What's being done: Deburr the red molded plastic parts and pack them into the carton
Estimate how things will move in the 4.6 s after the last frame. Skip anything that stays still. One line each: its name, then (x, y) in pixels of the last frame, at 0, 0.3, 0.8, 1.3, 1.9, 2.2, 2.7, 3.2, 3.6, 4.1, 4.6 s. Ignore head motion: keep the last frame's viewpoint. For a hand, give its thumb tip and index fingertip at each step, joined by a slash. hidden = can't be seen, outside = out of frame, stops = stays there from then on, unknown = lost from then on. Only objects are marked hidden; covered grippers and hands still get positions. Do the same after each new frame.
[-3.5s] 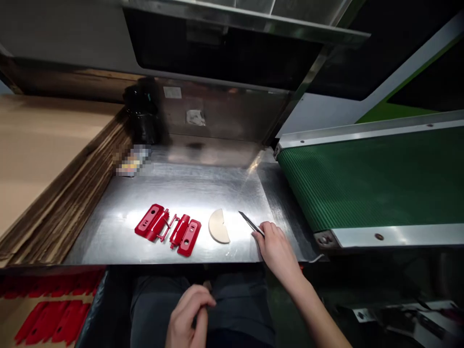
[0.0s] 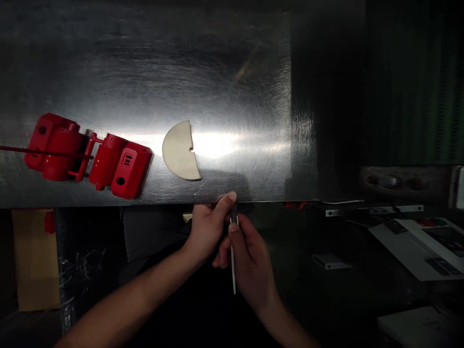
white utility knife: (233, 247) (233, 247) (232, 246) (232, 249) (231, 251) (242, 227) (219, 246) (196, 250) (186, 253) (201, 275) (212, 263)
left hand: (238, 192)/(233, 210) (234, 194)/(233, 212) (233, 193)/(233, 224) (233, 193)/(229, 221) (231, 193)/(234, 218) (237, 214)/(245, 227) (212, 246)/(238, 237) (183, 254)/(219, 246) (167, 255)/(204, 247) (193, 234)/(204, 236) (213, 209)/(210, 228)
right hand: (231, 220)/(221, 232) (229, 218)/(219, 227) (229, 218)/(218, 228) (229, 219)/(217, 227) (228, 220)/(217, 224) (235, 229)/(226, 218) (215, 258)/(207, 218) (192, 267)/(191, 220) (179, 270)/(180, 225) (191, 239)/(197, 257) (202, 218)/(201, 242)

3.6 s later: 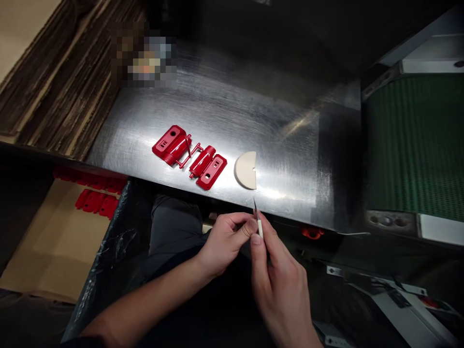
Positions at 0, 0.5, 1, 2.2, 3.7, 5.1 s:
white utility knife: (260, 229) (255, 257) (261, 253) (260, 253) (284, 249) (272, 181)
left hand: (266, 218)/(270, 230) (264, 219)/(259, 228) (270, 209)/(262, 225) (265, 207)/(260, 223) (250, 243)/(261, 232) (227, 233)/(226, 227)
right hand: (256, 238)/(254, 212) (252, 227)/(246, 247) (257, 216)/(249, 237) (257, 219)/(249, 242) (288, 224)/(274, 232) (256, 165)/(258, 167)

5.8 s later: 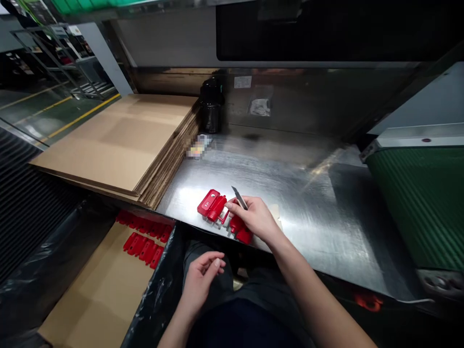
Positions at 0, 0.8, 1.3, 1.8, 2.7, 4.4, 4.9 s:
white utility knife: (244, 204) (288, 273) (292, 287) (323, 222) (328, 233) stops
red molded plastic part: (212, 205) (227, 268) (225, 281) (208, 240) (155, 243) hidden (271, 286)
red molded plastic part: (241, 228) (264, 281) (260, 286) (259, 258) (244, 286) hidden (241, 199)
red plastic runner sprue: (226, 215) (250, 274) (246, 281) (234, 244) (174, 240) hidden hidden
left hand: (220, 257)/(223, 251) (238, 309)/(227, 234) (240, 323)/(222, 247) (214, 247)/(216, 222) (147, 247)/(164, 221) unknown
right hand: (223, 202)/(228, 209) (269, 266)/(260, 269) (274, 282)/(261, 268) (323, 225)/(322, 210) (241, 316)/(240, 251) unknown

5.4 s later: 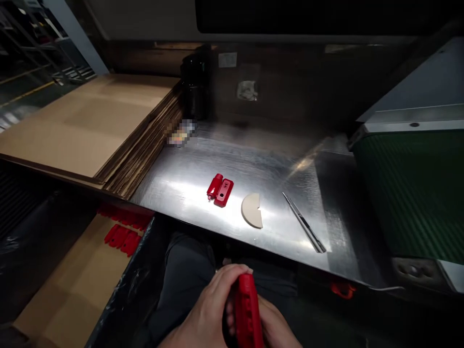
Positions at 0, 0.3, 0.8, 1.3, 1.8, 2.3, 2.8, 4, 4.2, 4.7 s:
white utility knife: (304, 223) (300, 218) (271, 329) hidden hidden hidden hidden hidden hidden (256, 318)
red molded plastic part: (246, 311) (234, 323) outside outside outside outside outside outside outside outside
left hand: outside/(243, 269) outside/(232, 278) outside/(223, 315) outside/(222, 317) outside/(223, 320) outside/(225, 322) outside/(227, 325) outside/(231, 332) outside/(232, 334) outside/(234, 328)
right hand: (242, 286)/(236, 294) (297, 211)/(300, 209) (256, 308)/(253, 314) (229, 333)/outside (230, 344)/outside (231, 345)/outside outside outside outside (243, 329)/outside

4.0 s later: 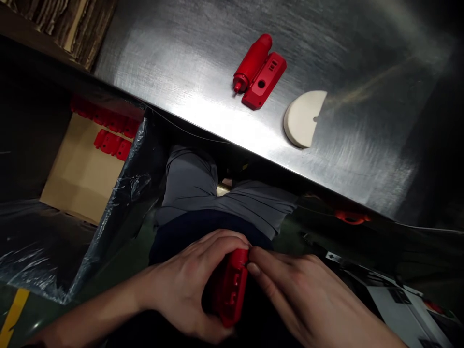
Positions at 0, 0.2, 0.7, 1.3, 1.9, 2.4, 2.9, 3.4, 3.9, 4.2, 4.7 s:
white utility knife: hidden hidden (286, 241) (279, 258) (388, 244) (409, 132) (416, 125) stops
red molded plastic part: (231, 286) (232, 286) (236, 281) (243, 283) (236, 269) (225, 258) (190, 151) (184, 127) (178, 127) (175, 130) (174, 130)
beige half-round pad: (304, 118) (304, 118) (304, 118) (304, 118) (304, 118) (304, 118) (307, 102) (232, 160) (234, 149) (230, 157) (226, 162)
left hand: (230, 344)/(253, 249) (230, 344)/(254, 250) (239, 332)/(256, 246) (242, 303)/(263, 255) (236, 304)/(250, 232) (226, 319)/(226, 215) (190, 188)/(179, 124) (214, 167)/(166, 100) (213, 169)/(162, 103) (214, 171)/(158, 105) (214, 172)/(156, 105)
right hand: (251, 264)/(245, 279) (251, 266)/(245, 278) (266, 246)/(272, 265) (261, 264)/(264, 273) (352, 206)/(356, 200) (382, 129)/(381, 121) (293, 107)/(301, 119) (231, 161)/(231, 171) (230, 159)/(231, 169) (227, 163)/(228, 171) (228, 169)/(226, 176)

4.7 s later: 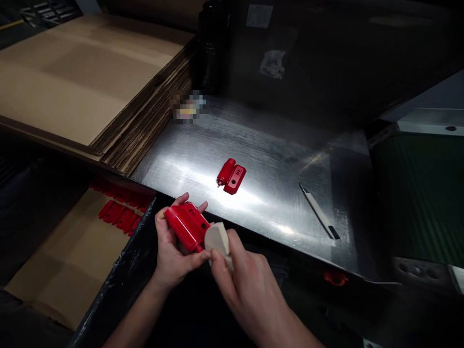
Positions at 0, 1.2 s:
beige half-round pad: (218, 242) (270, 195)
left hand: (211, 252)/(178, 210) (181, 256)/(178, 207)
right hand: (219, 247)/(218, 252) (262, 194)/(267, 204)

